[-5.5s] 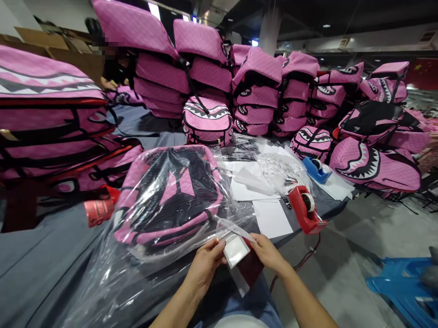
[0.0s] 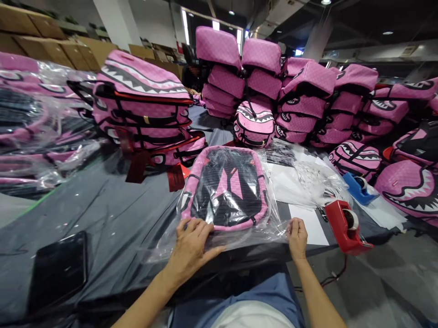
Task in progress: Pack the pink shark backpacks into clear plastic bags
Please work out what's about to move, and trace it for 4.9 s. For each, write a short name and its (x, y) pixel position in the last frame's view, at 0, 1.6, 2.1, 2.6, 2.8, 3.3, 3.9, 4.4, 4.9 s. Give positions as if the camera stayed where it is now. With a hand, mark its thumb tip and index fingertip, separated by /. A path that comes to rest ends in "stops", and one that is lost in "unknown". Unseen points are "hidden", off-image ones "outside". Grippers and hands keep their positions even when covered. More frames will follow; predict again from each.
clear plastic bag: (224, 202) hidden hidden (235, 200) (232, 197) (230, 198) (233, 196) stops
right hand: (294, 218)/(290, 224) (359, 231)/(359, 235) (366, 236)/(369, 244) (302, 232)/(301, 241) (257, 231)/(264, 229) (258, 213)/(253, 208) (255, 238)/(245, 224) unknown

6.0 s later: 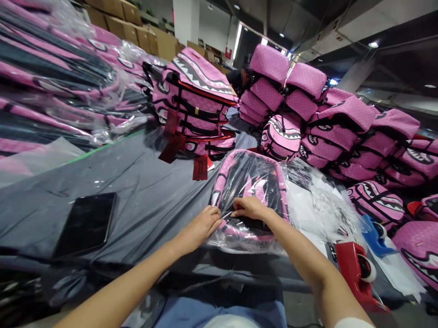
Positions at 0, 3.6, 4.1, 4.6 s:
pink shark backpack: (201, 77) (222, 206) (231, 203) (244, 199)
white tissue paper sheet: (315, 248) (315, 248) (320, 257) (318, 259)
right hand: (231, 217)/(235, 212) (261, 277)/(255, 288) (301, 257)/(304, 258) (310, 258)/(312, 266)

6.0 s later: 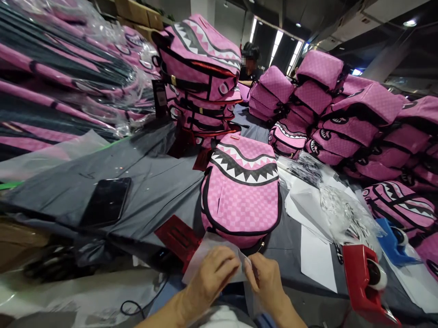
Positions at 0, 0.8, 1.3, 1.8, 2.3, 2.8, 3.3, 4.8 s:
pink shark backpack: (242, 189) (242, 189) (242, 189) (242, 189) (241, 191) (239, 192) (251, 176) (242, 186)
white tissue paper sheet: (216, 258) (252, 276) (254, 264) (260, 264) (242, 260) (235, 261) (260, 229) (248, 248)
left hand: (231, 260)/(236, 259) (228, 259)/(237, 260) (234, 266)/(241, 254) (232, 263)/(235, 262) (227, 257)/(233, 250) (222, 252)/(225, 254) (235, 223)/(247, 211) (214, 230)/(227, 233)
right hand: (248, 260)/(246, 271) (271, 270)/(268, 272) (262, 240)/(268, 243) (268, 254)/(267, 248) (254, 257)/(250, 255) (250, 255)/(253, 254) (283, 211)/(294, 210) (267, 241)/(261, 243)

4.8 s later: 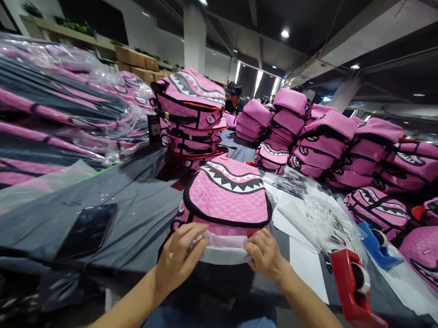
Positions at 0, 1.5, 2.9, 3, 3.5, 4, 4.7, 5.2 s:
white tissue paper sheet: (224, 250) (231, 273) (239, 267) (239, 269) (236, 275) (219, 273) (239, 270) (240, 265)
left hand: (197, 241)/(208, 243) (222, 274)/(222, 279) (230, 280)/(222, 290) (229, 281)/(222, 291) (232, 280)/(227, 286) (193, 273)/(209, 266) (245, 274)/(233, 290) unknown
right hand: (248, 250)/(241, 251) (237, 275)/(239, 265) (253, 250)/(248, 259) (253, 252)/(248, 260) (243, 267)/(243, 260) (231, 271)/(235, 268) (245, 273)/(242, 263) (378, 305)/(374, 319)

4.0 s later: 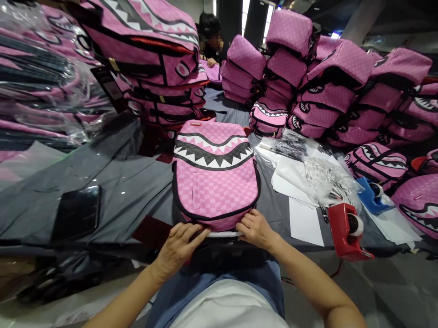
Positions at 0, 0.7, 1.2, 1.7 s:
white tissue paper sheet: (222, 234) (242, 230) (243, 225) (244, 220)
left hand: (197, 237)/(211, 230) (247, 233)/(238, 245) unknown
right hand: (234, 230)/(238, 227) (248, 231)/(244, 224) (370, 243)/(363, 252) (377, 257)/(375, 270)

